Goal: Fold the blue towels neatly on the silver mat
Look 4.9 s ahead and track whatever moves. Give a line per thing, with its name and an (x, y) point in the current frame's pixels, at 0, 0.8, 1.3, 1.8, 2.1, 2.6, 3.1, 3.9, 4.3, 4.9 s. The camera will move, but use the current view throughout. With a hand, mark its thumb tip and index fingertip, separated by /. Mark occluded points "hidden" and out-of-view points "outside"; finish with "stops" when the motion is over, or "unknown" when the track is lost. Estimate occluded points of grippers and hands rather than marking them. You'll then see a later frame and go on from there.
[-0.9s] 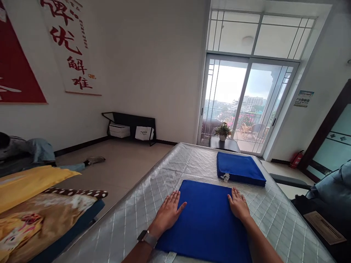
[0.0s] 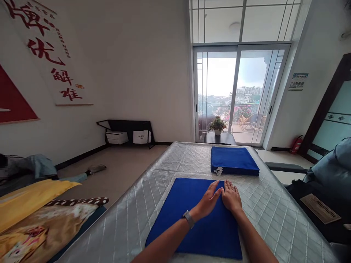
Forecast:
left hand: (219, 190)/(219, 181) (207, 184)/(202, 175) (188, 182)/(184, 173) (188, 183)/(185, 176) (201, 182)/(198, 175) (225, 192)/(222, 182) (193, 185)/(188, 178) (187, 185)/(185, 178) stops

